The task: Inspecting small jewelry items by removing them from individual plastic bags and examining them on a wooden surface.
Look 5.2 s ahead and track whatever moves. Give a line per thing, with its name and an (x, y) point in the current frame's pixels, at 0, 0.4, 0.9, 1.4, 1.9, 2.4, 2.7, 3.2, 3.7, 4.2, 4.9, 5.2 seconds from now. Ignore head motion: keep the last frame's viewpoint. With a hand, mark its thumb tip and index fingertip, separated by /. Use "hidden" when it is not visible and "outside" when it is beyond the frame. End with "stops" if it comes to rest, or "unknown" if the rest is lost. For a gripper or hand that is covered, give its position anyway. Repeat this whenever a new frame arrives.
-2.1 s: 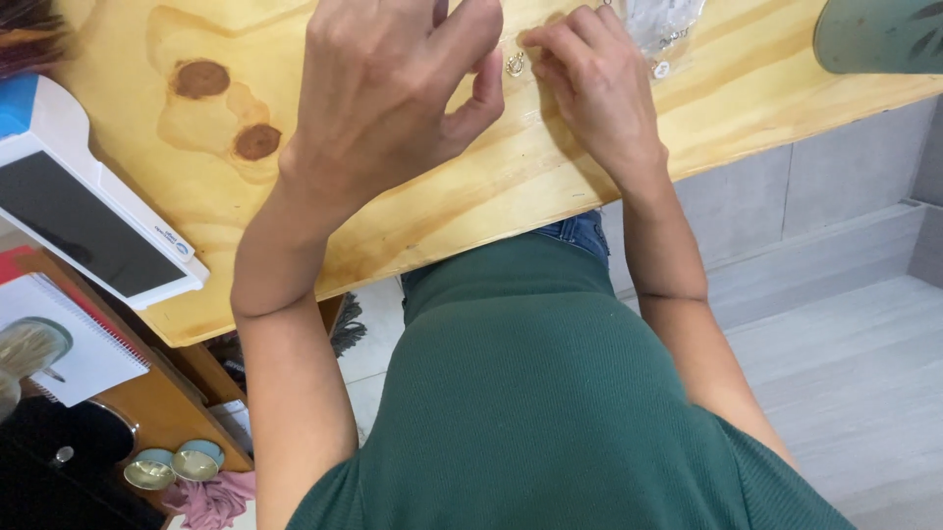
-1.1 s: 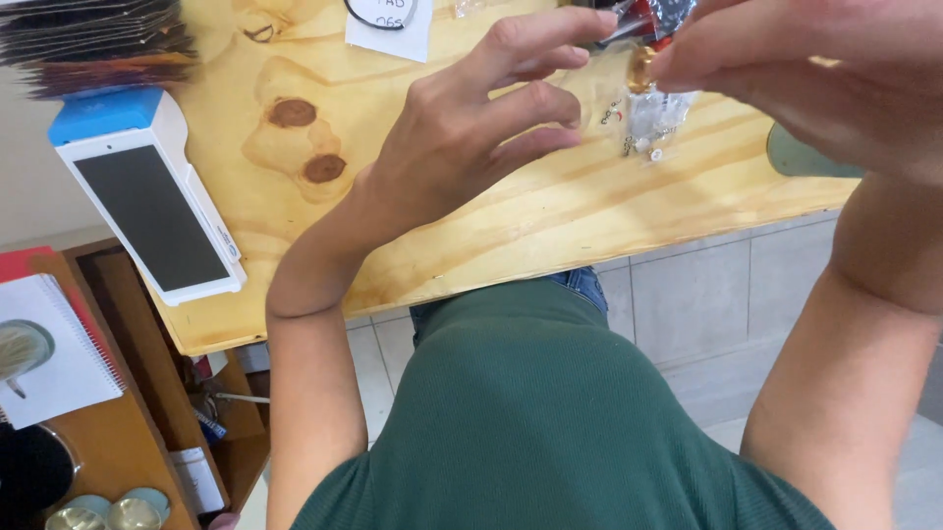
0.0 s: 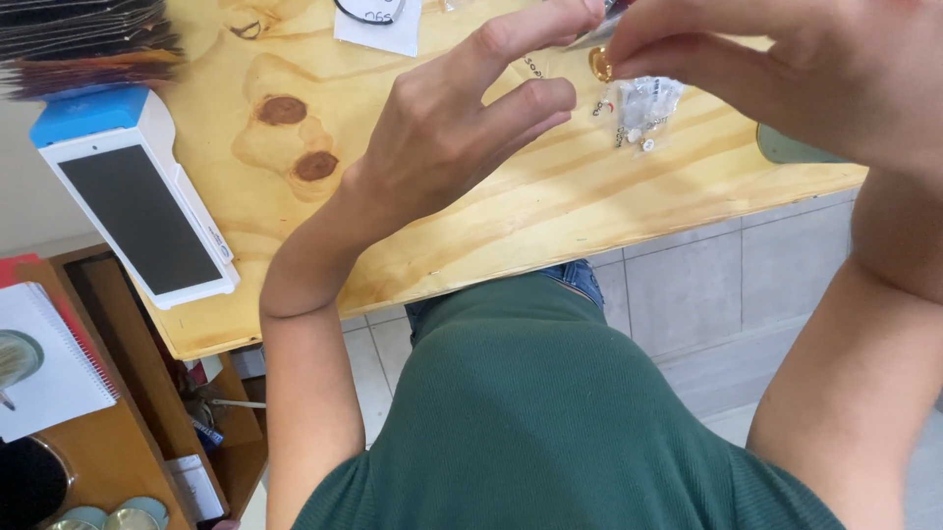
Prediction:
round gold pendant: (600, 63) (626, 57) (670, 46) (485, 74) (445, 94) (365, 49) (384, 41) (437, 82) (514, 87) (669, 94) outside outside
left hand: (568, 83)/(550, 107) (486, 110)/(509, 107) (561, 71)/(549, 46) (445, 74)/(426, 83) (397, 115)/(383, 125) (457, 74)/(446, 88) (480, 53)/(470, 69) (498, 54)/(495, 65) (501, 39)/(497, 54) (494, 49)/(491, 66) (487, 51)/(485, 69) (487, 49)/(482, 68)

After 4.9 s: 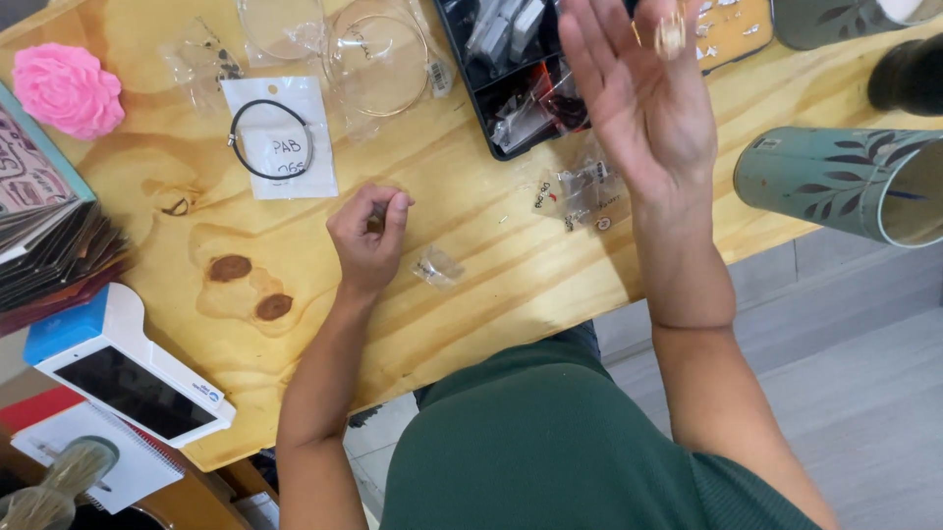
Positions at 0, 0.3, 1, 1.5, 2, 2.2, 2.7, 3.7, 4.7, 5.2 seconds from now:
round gold pendant: (669, 35) (718, 124) (735, 338) outside (633, 410) (733, 402) (519, 423) (528, 385) hidden hidden
small clear plastic bag: (436, 266) (436, 266) (436, 266) (436, 266) (429, 273) (427, 284) (453, 322) (509, 336) (504, 348) (501, 354)
left hand: (400, 194)/(405, 206) (399, 193)/(402, 205) (390, 189)/(400, 200) (381, 193)/(388, 204) (450, 298)/(404, 254) (433, 287)/(414, 269) (472, 317)/(473, 306) (499, 364)/(518, 315) (498, 376)/(536, 310) (527, 417)/(534, 323)
right hand: (679, 38)/(653, 56) (760, 92)/(725, 83) (787, 331)/(732, 324) outside (638, 439)/(630, 400) (721, 394)/(687, 370) (522, 436)/(522, 423) (528, 380)/(543, 370) (503, 374)/(521, 367) (508, 398)/(518, 381)

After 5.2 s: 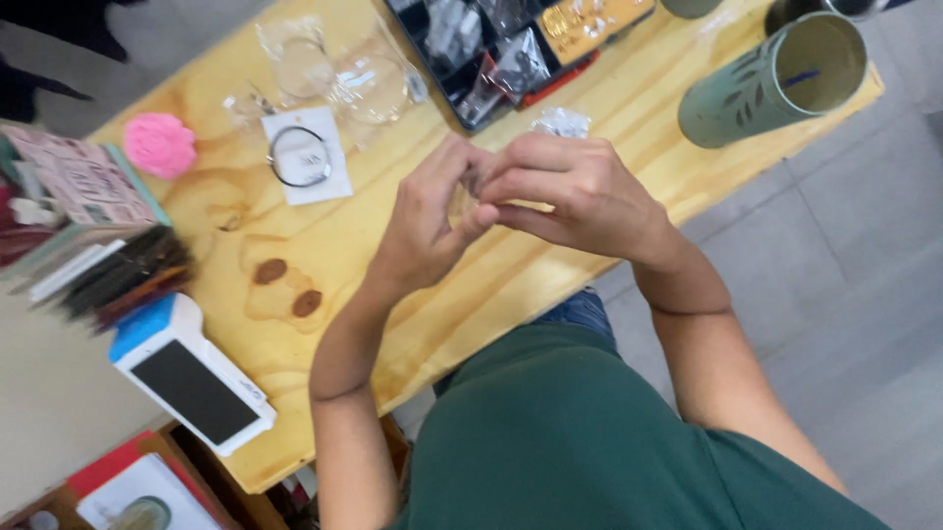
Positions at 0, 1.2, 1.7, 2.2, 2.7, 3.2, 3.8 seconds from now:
round gold pendant: hidden hidden hidden (484, 139) (421, 208) hidden hidden
small clear plastic bag: (469, 188) (421, 146) (435, 143) (433, 187) (404, 197) (515, 321) (499, 281)
left hand: (489, 212)/(496, 178) (458, 202)/(433, 133) (463, 200)/(430, 134) (399, 209)/(449, 165) (380, 221)/(443, 170) (529, 324)/(539, 272) (463, 283)/(477, 257)

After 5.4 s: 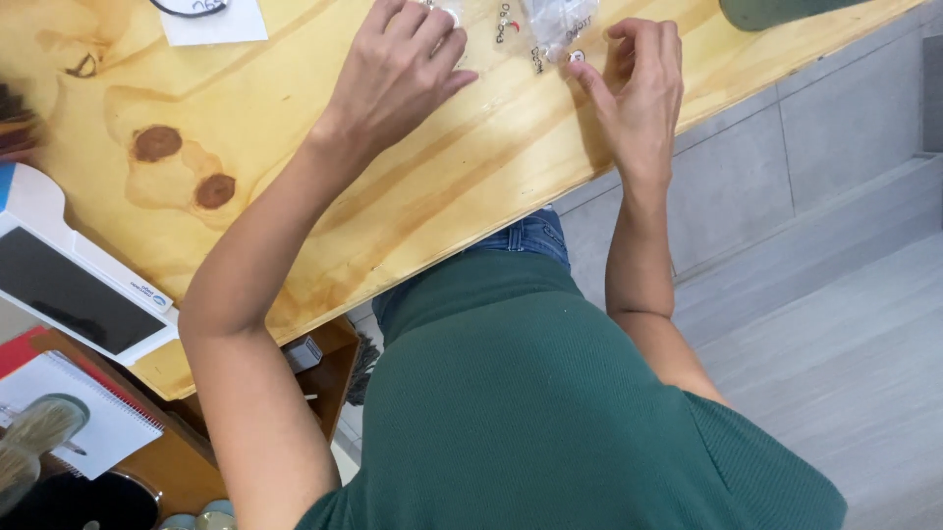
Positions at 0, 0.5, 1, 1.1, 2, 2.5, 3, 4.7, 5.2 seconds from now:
round letter charm: (576, 57) (490, 46) (238, 14) outside (262, 78) (289, 116) hidden hidden hidden
small clear plastic bag: hidden hidden (212, 61) (184, 41) outside (296, 124) (282, 75) (373, 7) (416, 50)
left hand: (464, 61)/(437, 49) (341, 88)/(293, 59) (49, 35)/(107, 29) (19, 6)/(113, 21) outside (275, 49)/(233, 19) (177, 53)/(192, 36) (448, 60)/outside (428, 56)/(392, 66)

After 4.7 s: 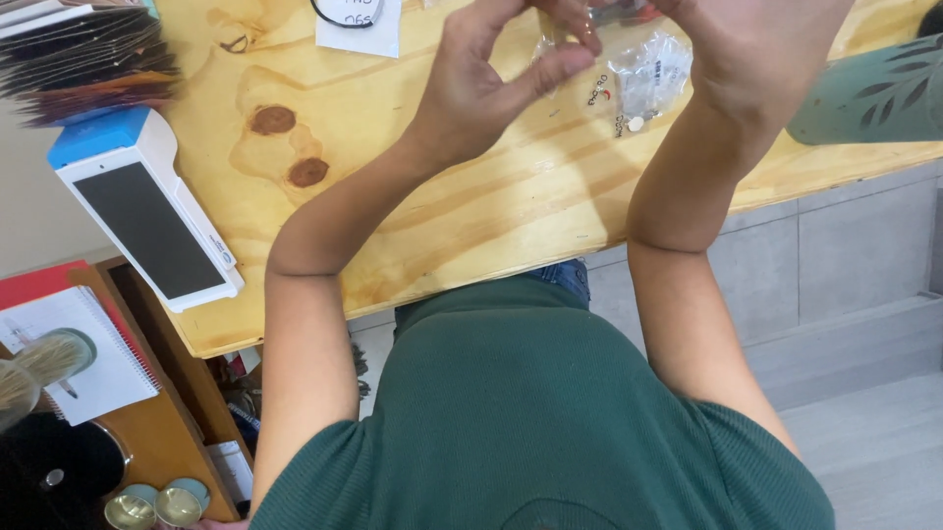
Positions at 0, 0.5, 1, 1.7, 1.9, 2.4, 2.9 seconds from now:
small clear plastic bag: (567, 29) (524, 81) (550, 87) (542, 87) (540, 86) (533, 86) (493, 129)
left hand: (603, 85)/(596, 28) (529, 91)/(496, 93) (535, 90)/(531, 81) (553, 60)/(554, 48) (542, 63)/(548, 59) (508, 81)/(529, 43) (482, 108)/(507, 53)

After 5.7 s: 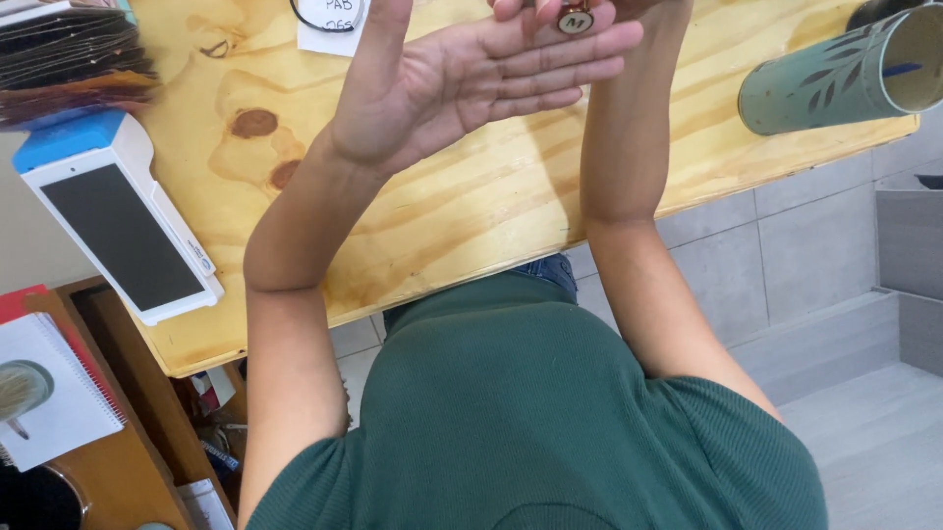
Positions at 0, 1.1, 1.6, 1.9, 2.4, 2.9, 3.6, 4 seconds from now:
small clear plastic bag: (448, 133) (448, 133) (448, 133) (471, 114) (529, 64) (556, 74) (550, 55) (552, 79)
left hand: outside/(599, 21) (419, 21)/(596, 26) (431, 152)/(437, 90) unknown

